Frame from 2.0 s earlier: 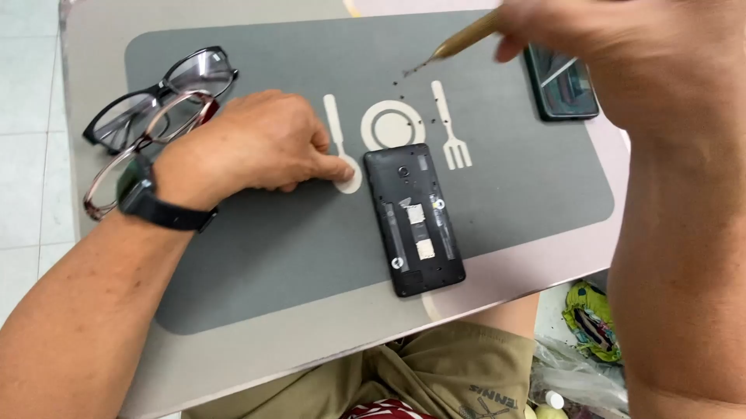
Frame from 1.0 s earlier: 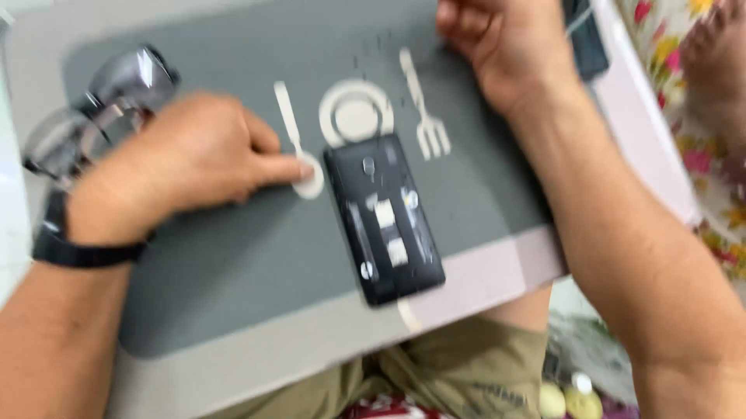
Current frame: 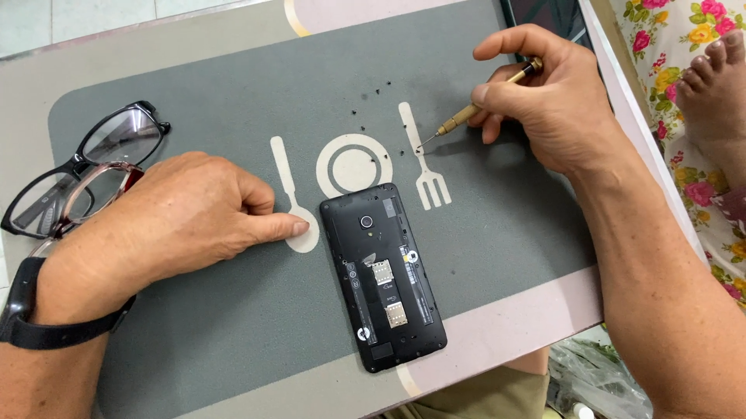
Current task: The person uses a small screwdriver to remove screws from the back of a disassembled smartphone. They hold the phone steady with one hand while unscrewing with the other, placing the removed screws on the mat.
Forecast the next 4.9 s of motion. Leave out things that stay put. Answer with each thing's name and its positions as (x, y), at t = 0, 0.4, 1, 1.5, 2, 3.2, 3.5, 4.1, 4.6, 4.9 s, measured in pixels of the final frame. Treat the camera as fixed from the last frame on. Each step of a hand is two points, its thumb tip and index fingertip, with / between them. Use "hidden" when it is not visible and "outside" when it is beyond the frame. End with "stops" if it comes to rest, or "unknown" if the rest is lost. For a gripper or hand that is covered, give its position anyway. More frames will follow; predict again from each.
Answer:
small gold screwdriver: (480, 105) (481, 104) (528, 200) (529, 316) (527, 318) (535, 325) (530, 360) (542, 343) (532, 347) (527, 352)
tiny black screw: (417, 150) (419, 147) (451, 217) (448, 329) (447, 330) (446, 331) (447, 343) (451, 330) (450, 320) (449, 318)
left hand: (302, 225)/(217, 222) (302, 224)/(218, 217) (315, 219)/(253, 249) (365, 240)/(269, 257) (364, 241)/(283, 251) (361, 241)/(273, 256) (360, 242)/(277, 255) (356, 242)/(272, 258) (356, 240)/(274, 251) (353, 243)/(274, 251)
right hand: (473, 95)/(477, 58) (473, 95)/(478, 58) (533, 204)/(543, 151) (527, 309)/(539, 267) (525, 308)/(536, 275) (521, 316)/(536, 283) (522, 345)/(533, 324) (541, 337)/(575, 303) (538, 355)/(577, 325) (529, 362)/(569, 344)

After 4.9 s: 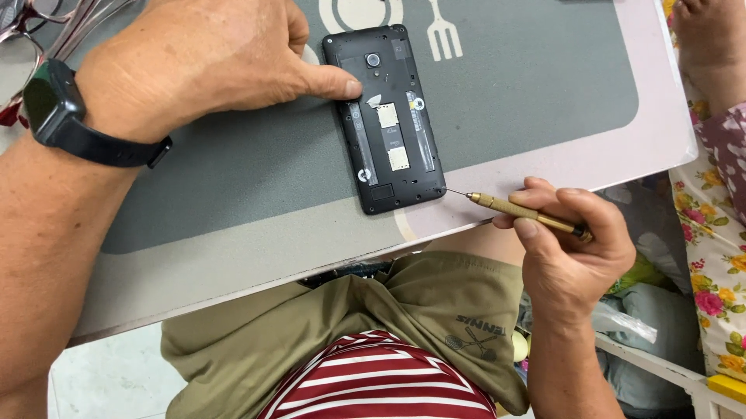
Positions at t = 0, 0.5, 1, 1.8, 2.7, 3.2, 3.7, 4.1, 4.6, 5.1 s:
small gold screwdriver: (521, 212) (516, 214) (515, 214) (518, 200) (483, 188) (455, 192) (454, 192) (453, 192) (502, 174) (496, 186)
left hand: (355, 91)/(270, 92) (355, 90)/(273, 92) (352, 91)/(267, 90) (355, 90)/(266, 95) (353, 95)/(264, 83) (338, 97)/(270, 85) (354, 93)/(270, 84) stops
right hand: (521, 222)/(564, 198) (517, 221)/(554, 202) (516, 219)/(547, 204) (512, 196)/(485, 179) (452, 181)/(439, 163) (459, 181)/(440, 155) (474, 192)/(416, 181) (465, 178)/(444, 159) (456, 173)/(458, 125) (484, 158)/(450, 138)

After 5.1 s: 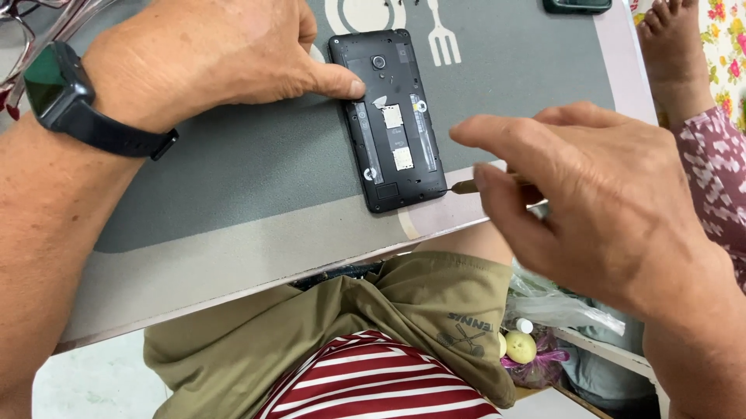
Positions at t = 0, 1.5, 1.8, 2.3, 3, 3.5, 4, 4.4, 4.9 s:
small gold screwdriver: (504, 180) (502, 181) (496, 181) (506, 179) (512, 178) (499, 185) (470, 186) (466, 188) (494, 185)
left hand: (358, 92)/(269, 75) (362, 89)/(278, 85) (363, 89)/(279, 85) (362, 89)/(274, 85) (359, 88)/(271, 83) (365, 88)/(278, 84) (360, 90)/(277, 84) (330, 111)/(257, 84) (357, 105)/(269, 91)
right hand: (492, 154)/(461, 134) (494, 170)/(461, 141) (469, 183)/(460, 149) (465, 177)/(465, 145) (474, 165)/(474, 154) (488, 177)/(460, 154) (492, 161)/(467, 147) (478, 163)/(463, 150) (479, 186)/(460, 157)

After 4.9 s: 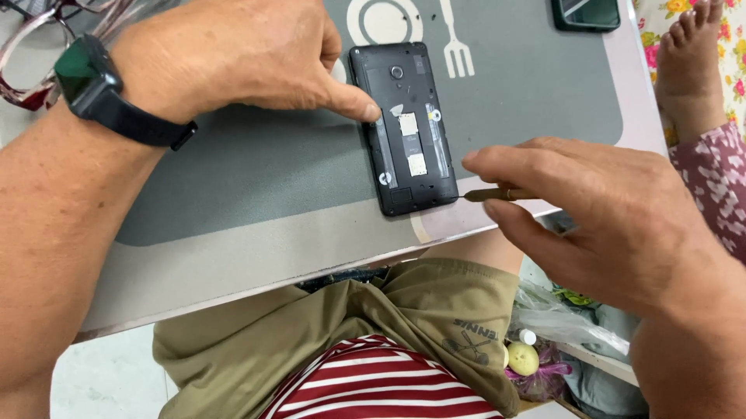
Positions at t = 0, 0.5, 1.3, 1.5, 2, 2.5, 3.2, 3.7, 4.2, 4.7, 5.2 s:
small gold screwdriver: (508, 194) (517, 191) (528, 190) (497, 196) (523, 188) (504, 195) (521, 187) (524, 184) (523, 187) (494, 193) (506, 191)
left hand: (376, 115)/(293, 99) (387, 114)/(307, 88) (389, 114)/(305, 99) (387, 113)/(304, 101) (389, 115)/(306, 98) (389, 115)/(309, 93) (385, 111)/(300, 103) stops
right hand: (493, 194)/(476, 166) (486, 182)/(479, 160) (486, 187)/(489, 159) (497, 194)/(474, 175) (488, 191)/(479, 159) (500, 190)/(481, 169) (504, 168)/(484, 152) (504, 182)/(496, 123) (500, 171)/(485, 142) (494, 182)/(477, 162) (494, 187)/(476, 163)

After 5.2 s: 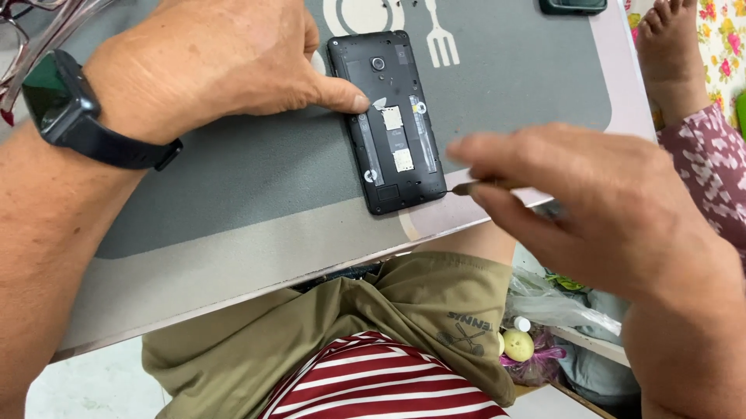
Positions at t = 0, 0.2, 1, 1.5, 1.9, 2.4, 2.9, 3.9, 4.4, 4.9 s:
small gold screwdriver: (492, 185) (491, 185) (514, 186) (504, 185) (480, 193) (488, 189) (507, 181) (514, 187) (515, 190) (506, 187)
right hand: (480, 182)/(460, 157) (479, 186)/(462, 166) (478, 180)/(508, 185) (503, 176)/(472, 159) (490, 193)/(457, 164) (489, 195)/(459, 159) (497, 174)/(467, 130) (483, 185)/(467, 147) (489, 175)/(468, 151) (501, 175)/(466, 139)

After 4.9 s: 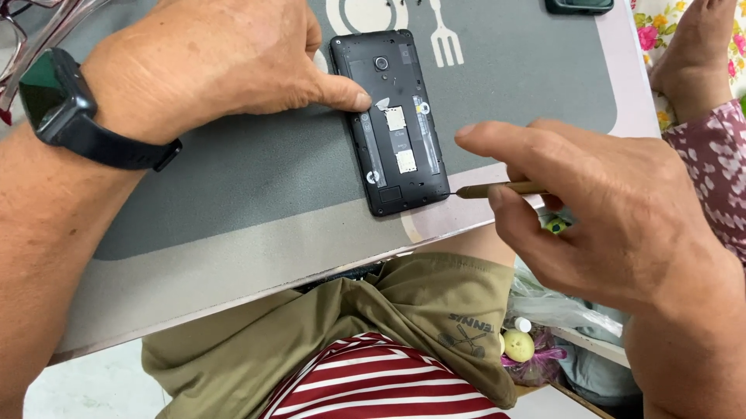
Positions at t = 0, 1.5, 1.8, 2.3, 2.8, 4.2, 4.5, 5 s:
small gold screwdriver: (511, 189) (514, 188) (518, 190) (517, 185) (519, 181) (511, 193) (512, 195) (482, 191)
left hand: (368, 104)/(282, 99) (370, 104)/(281, 97) (373, 103)/(280, 98) (378, 107)/(291, 100) (384, 119)/(297, 106) (384, 119)/(297, 104) (385, 120)/(296, 104) (383, 117)/(288, 105)
right hand: (506, 176)/(470, 140) (513, 177)/(487, 149) (487, 170)/(514, 184) (492, 171)/(491, 153) (482, 177)/(482, 147) (486, 181)/(489, 153) (484, 180)/(489, 150) (495, 171)/(491, 178)

